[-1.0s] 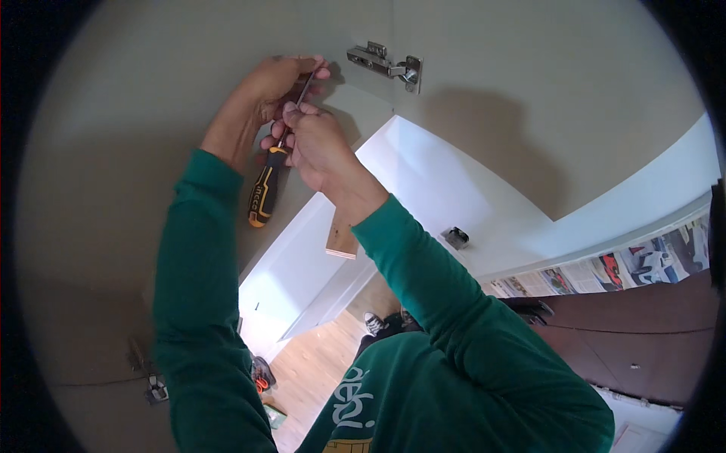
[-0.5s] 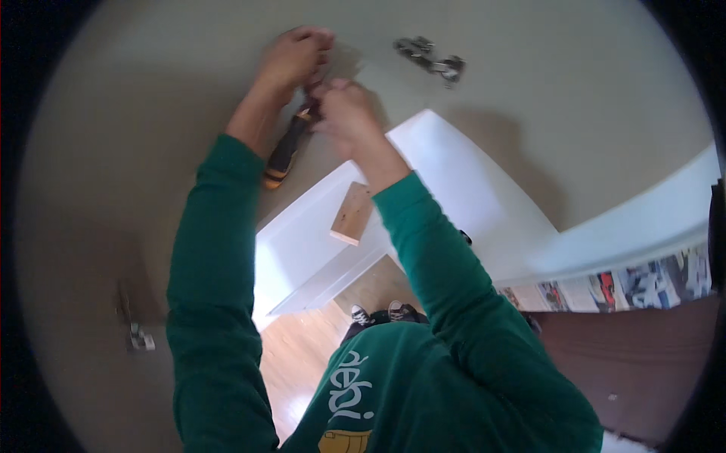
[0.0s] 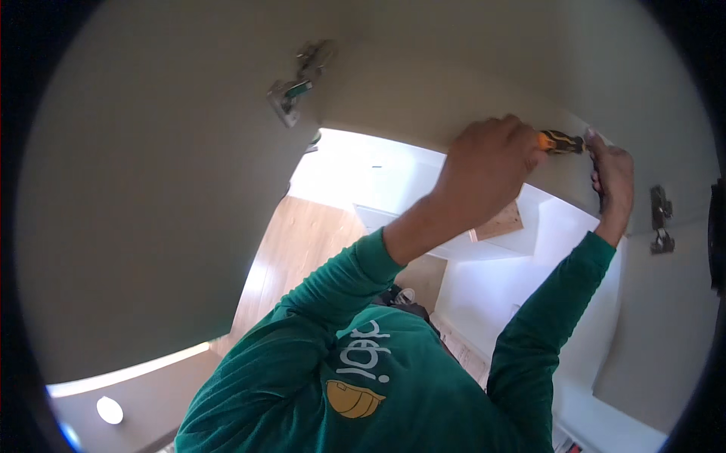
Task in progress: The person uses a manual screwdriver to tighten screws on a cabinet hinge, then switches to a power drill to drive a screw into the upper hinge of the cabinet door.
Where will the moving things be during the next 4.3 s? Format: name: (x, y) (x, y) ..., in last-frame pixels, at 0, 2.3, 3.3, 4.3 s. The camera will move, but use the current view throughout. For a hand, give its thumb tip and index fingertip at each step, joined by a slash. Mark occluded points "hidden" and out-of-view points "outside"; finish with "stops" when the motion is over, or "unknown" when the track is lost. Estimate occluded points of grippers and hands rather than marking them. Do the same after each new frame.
left hand: (538, 164)/(529, 157) (308, 328)/(313, 325) (230, 313)/(232, 312) (156, 234)/(159, 233)
right hand: (593, 130)/(593, 158) (355, 248)/(353, 251) (210, 225)/(215, 226) (219, 216)/(221, 219)

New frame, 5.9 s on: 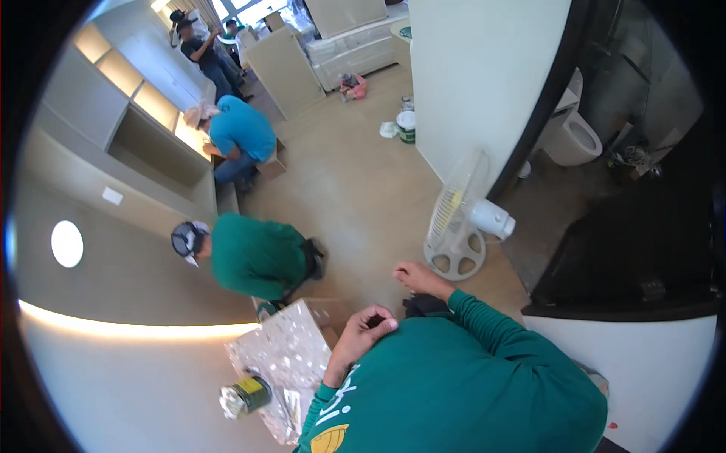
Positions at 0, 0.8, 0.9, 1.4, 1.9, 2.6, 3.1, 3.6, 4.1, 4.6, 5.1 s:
orange cordless drill: hidden (351, 92) (351, 92) (351, 92) (351, 92) (351, 92) (351, 92) (351, 92) (352, 87) (351, 79) (331, 64)
left hand: (396, 322)/(394, 323) (307, 153)/(311, 155) (299, 141)/(304, 144) (298, 94)/(301, 97) (319, 54)/(321, 57) (319, 86)/(320, 88) (322, 89)/(323, 91) (320, 90)/(321, 91) (323, 90)/(323, 91) stops
right hand: (399, 274)/(401, 276) (376, 185)/(383, 190) (379, 174)/(381, 181) (399, 187)/(401, 192) (362, 78)/(363, 82) (352, 70)/(355, 73) (349, 98)/(350, 96) (350, 101)/(352, 100) (354, 88)/(356, 87) (359, 74)/(359, 78) (340, 53)/(341, 60)

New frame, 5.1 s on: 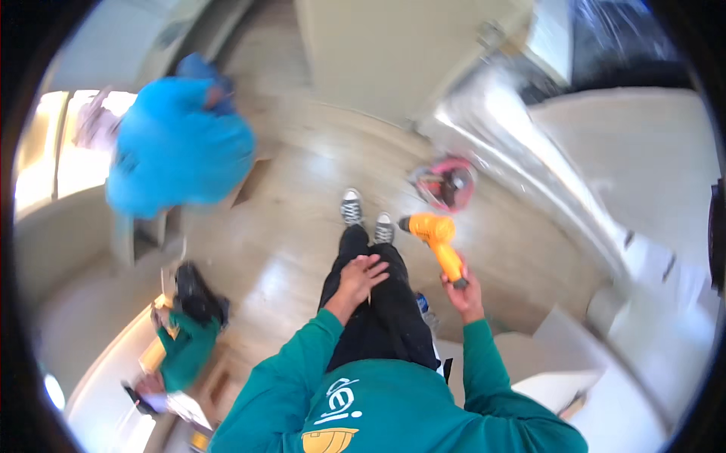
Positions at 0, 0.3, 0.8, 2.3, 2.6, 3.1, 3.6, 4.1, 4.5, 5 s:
orange cordless drill: (436, 234) (366, 304) (254, 404) outside outside outside outside outside stops
left hand: (362, 255)/(367, 257) (335, 282)/(340, 274) (241, 403)/(241, 399) outside outside outside outside outside stops
right hand: (465, 266)/(455, 251) (408, 327)/(388, 304) (267, 422)/(250, 412) outside outside outside outside outside outside outside

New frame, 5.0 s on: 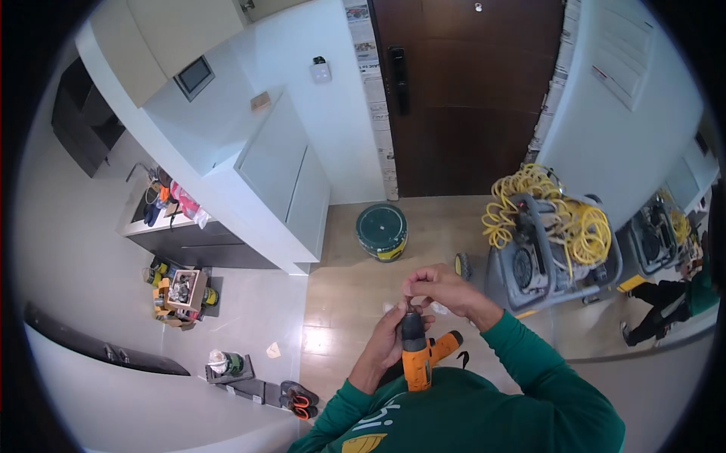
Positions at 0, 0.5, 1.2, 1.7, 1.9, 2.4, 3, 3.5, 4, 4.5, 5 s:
orange cordless drill: (417, 360) (395, 237) (327, 152) (354, 130) (374, 130) (371, 148) (349, 169) (352, 192) (347, 191) (355, 187) (365, 187)
small white wall plug: hidden (409, 187) (352, 122) hidden hidden hidden hidden hidden hidden hidden hidden
left hand: (401, 304)/(418, 308) (396, 253)/(400, 230) (340, 148)/(346, 154) (367, 126)/(356, 129) (369, 135)/(355, 126) (365, 149)/(354, 140) (357, 154)/(343, 161) (360, 171)/(355, 179) (355, 171)/(350, 178) (362, 170)/(350, 180) (370, 173)/(353, 185)
right hand: (408, 286)/(407, 290) (405, 173)/(405, 178) (351, 112)/(348, 114) (350, 110)/(348, 113) (345, 109)/(344, 112) (347, 140)/(349, 143) (347, 153)/(345, 157) (344, 164)/(345, 167) (328, 160)/(329, 163) (323, 165)/(326, 168) (332, 168)/(334, 170)

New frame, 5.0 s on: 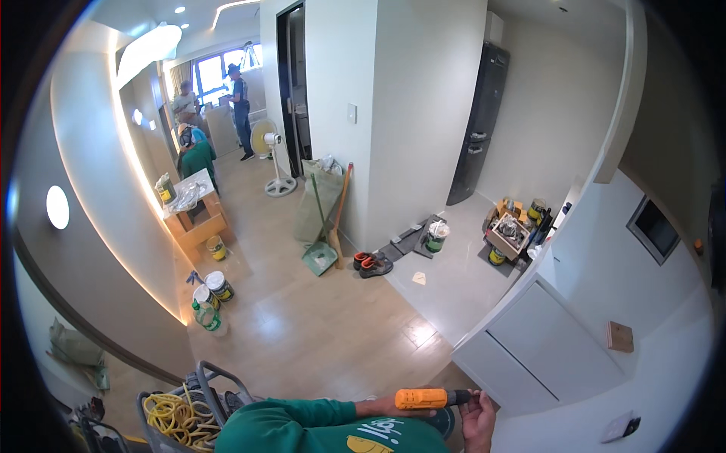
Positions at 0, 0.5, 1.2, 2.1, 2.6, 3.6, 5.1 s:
orange cordless drill: (427, 399) (426, 400) (427, 401) (438, 412) (405, 425) (487, 408) (672, 241)
left hand: (433, 413)/(443, 394) (430, 417)/(442, 392) (432, 416)/(438, 404) (443, 427)/(452, 418) (411, 442)/(420, 430) (485, 428)/(492, 420) (678, 248)/(683, 264)
right hand: (486, 394)/(482, 394) (482, 399)/(479, 399) (484, 398)/(480, 398) (490, 416)/(485, 414) (470, 439)/(467, 436) (558, 442)/(556, 435) unknown

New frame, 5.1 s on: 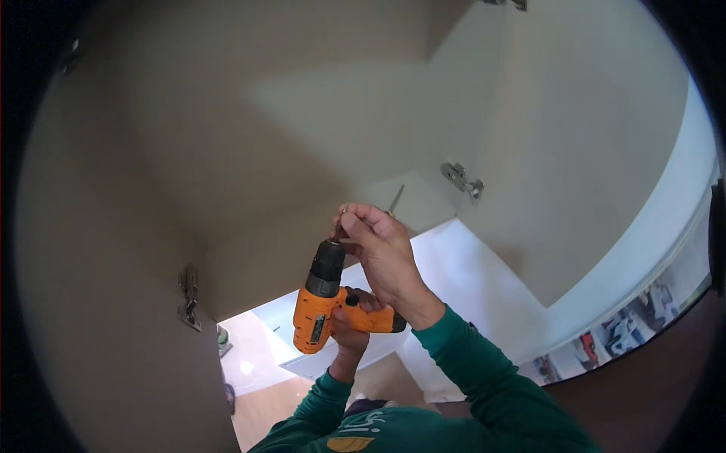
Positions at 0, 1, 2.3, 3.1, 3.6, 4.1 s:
black and orange screwdriver: (390, 211) hidden (258, 205) stops
orange cordless drill: (320, 309) (284, 353) (289, 347) (307, 346) stops
left hand: (331, 313)/(355, 292) (291, 365)/(329, 346) (299, 364)/(333, 341) (331, 359)/(342, 332) (332, 355)/(345, 332) (332, 348)/(345, 334)
right hand: (350, 215)/(340, 215) (316, 185)/(301, 173) (301, 209)/(293, 195) (330, 206)/(327, 175) (320, 198)/(316, 172) (317, 188)/(311, 172)

